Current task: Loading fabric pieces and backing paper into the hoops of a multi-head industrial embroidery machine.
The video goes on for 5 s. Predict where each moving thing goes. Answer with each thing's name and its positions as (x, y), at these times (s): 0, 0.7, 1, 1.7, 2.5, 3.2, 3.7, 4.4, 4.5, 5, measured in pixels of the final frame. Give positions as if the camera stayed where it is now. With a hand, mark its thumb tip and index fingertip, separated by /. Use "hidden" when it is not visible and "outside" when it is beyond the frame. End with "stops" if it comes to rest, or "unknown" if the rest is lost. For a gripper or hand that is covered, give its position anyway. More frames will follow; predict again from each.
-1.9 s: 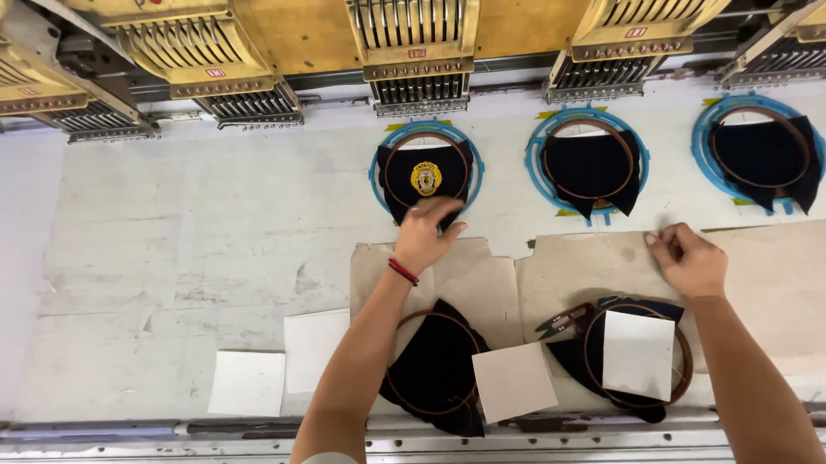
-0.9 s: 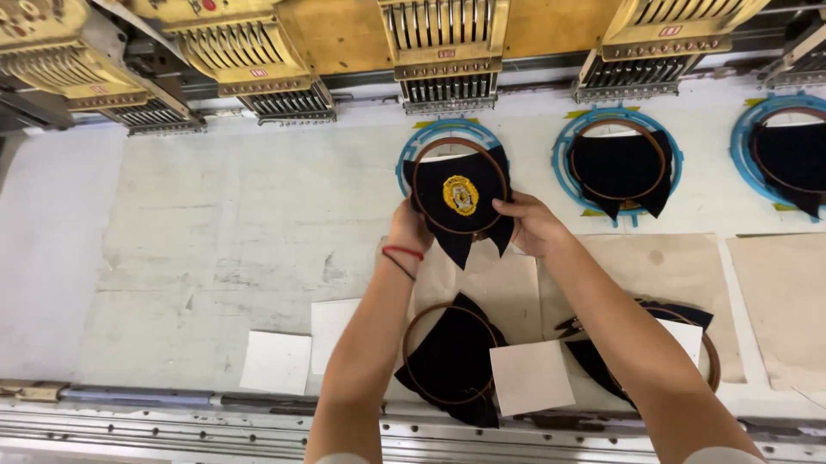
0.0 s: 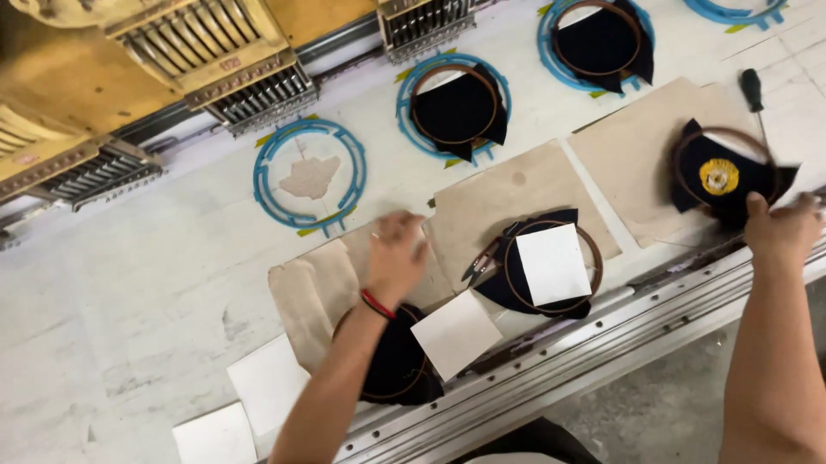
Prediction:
hooped plain dark fabric: (537, 271) (537, 271) (537, 271) (537, 271) (547, 263) (492, 235) (330, 175) (395, 163) (389, 165) (328, 179)
white square backing paper: (552, 264) (559, 255) (556, 244) (310, 171) (307, 167) (307, 167) (307, 167) (318, 175) (318, 175) (303, 145)
left hand: (422, 239)/(420, 213) (466, 269)/(465, 271) (489, 295)/(474, 262) (291, 163)/(273, 151) (543, 223)/(544, 206) (442, 224)/(429, 201) (285, 181)/(275, 179) (312, 199)/(316, 177) (311, 199)/(314, 176) (289, 176)/(282, 178)
right hand: (751, 187)/(776, 191) (561, 259)/(584, 247) (570, 239)/(577, 228) (584, 331)/(606, 343) (578, 221)/(580, 202) (542, 253)/(542, 198) (352, 139)/(339, 123) (407, 149)/(397, 133) (399, 152)/(389, 137) (352, 150)/(343, 134)

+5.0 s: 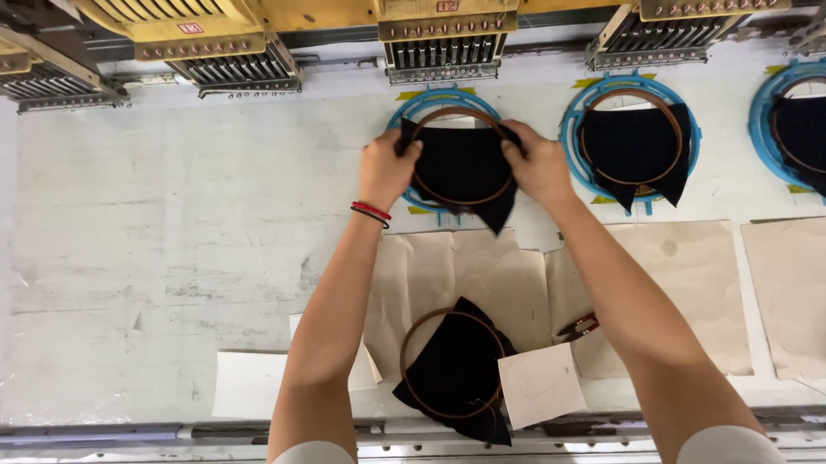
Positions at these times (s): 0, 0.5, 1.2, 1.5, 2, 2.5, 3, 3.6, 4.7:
hooped plain dark fabric: (461, 162) (449, 150) (449, 150) (452, 149) (445, 153) stops
hooped plain dark fabric: (454, 366) (454, 366) (454, 366) (454, 366) (462, 359) (513, 388) (507, 442) (344, 371) (387, 329)
white square backing paper: (541, 385) (541, 385) (541, 385) (541, 385) (541, 385) (545, 391) (563, 365) (533, 323) (583, 371)
left hand: (425, 145)/(414, 142) (404, 140)/(396, 123) (403, 138)/(400, 127) (398, 135)/(385, 111) (431, 324)/(427, 305) (492, 425)/(520, 413) outside/(521, 460) (278, 365)/(275, 347) (547, 388)/(542, 346)
right hand: (505, 144)/(502, 122) (490, 132)/(486, 108) (483, 131)/(489, 107) (503, 123)/(510, 100) (506, 327)/(494, 296) (550, 398)/(554, 382) (610, 387)/(581, 373) (574, 359)/(537, 343) (625, 402)/(615, 376)

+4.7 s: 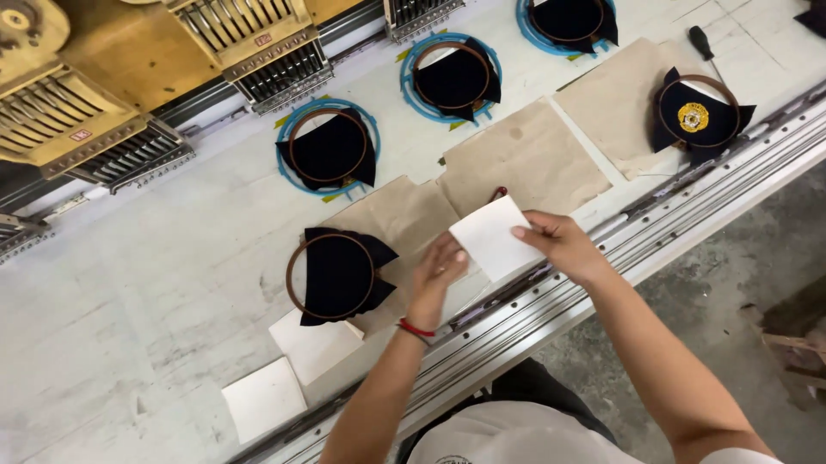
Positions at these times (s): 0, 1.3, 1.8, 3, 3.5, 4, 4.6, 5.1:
hooped plain dark fabric: (336, 275) (342, 273) (384, 245) stops
white square backing paper: (496, 237) (564, 168) (431, 207) (377, 235) stops
red thread snips: (498, 195) (498, 195) (498, 195) (625, 171) (678, 200) (703, 217) (714, 214) (704, 222)
left hand: (464, 251)/(453, 231) (390, 272)/(378, 250) (411, 276)/(425, 254) (509, 175)/(473, 152) (580, 184)/(590, 165) (568, 212)/(569, 183) (523, 267)/(525, 229) (602, 234)/(619, 213)
right hand: (515, 229)/(503, 218) (592, 161)/(583, 153) (455, 198)/(453, 194) (622, 183)/(627, 171) (681, 215)/(681, 207) (705, 233)/(706, 225) (720, 232)/(723, 224) (712, 240)/(719, 235)

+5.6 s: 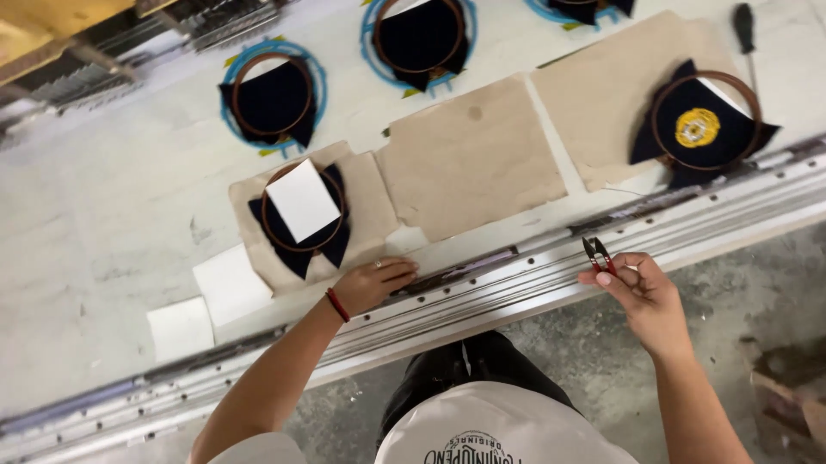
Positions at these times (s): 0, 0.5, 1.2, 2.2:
red thread snips: (599, 256) (500, 238) (383, 308) (586, 337)
left hand: (393, 275)/(418, 274) (316, 366)/(336, 356) (295, 454)/(291, 430) (392, 362)/(392, 353)
right hand: (604, 278)/(611, 272) (511, 252)/(514, 246) (377, 323)/(378, 296) (587, 346)/(581, 340)

